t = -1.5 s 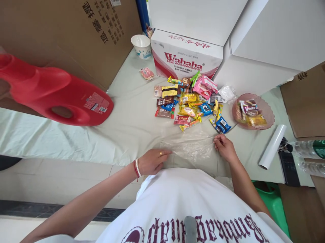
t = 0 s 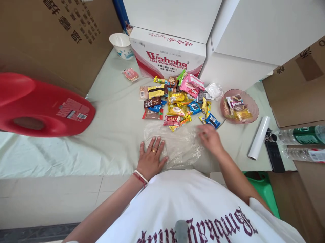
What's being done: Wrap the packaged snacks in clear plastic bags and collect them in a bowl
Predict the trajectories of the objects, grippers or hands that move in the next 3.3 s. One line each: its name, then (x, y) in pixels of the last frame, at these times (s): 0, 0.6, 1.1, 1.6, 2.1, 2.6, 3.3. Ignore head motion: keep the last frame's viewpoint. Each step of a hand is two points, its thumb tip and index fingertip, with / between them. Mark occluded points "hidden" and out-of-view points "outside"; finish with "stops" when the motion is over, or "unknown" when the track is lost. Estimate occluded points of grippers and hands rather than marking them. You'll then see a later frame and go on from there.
clear plastic wrap sheet: (177, 145) (177, 145) (177, 145) (177, 145) (177, 145) (177, 145) (179, 157)
blue snack packet with white label: (213, 121) (214, 120) (195, 132) (172, 146) stops
left hand: (165, 155)/(165, 142) (167, 159)/(166, 143) (168, 159)/(165, 142) (168, 159)/(161, 141) (161, 158)/(156, 142) (152, 162)/(159, 153) (155, 162)/(166, 156)
right hand: (197, 135)/(194, 131) (208, 122)/(213, 119) (193, 111)/(197, 105) (179, 152)/(171, 140) (176, 151)/(174, 142) (179, 152)/(174, 139) (193, 164)/(188, 166)

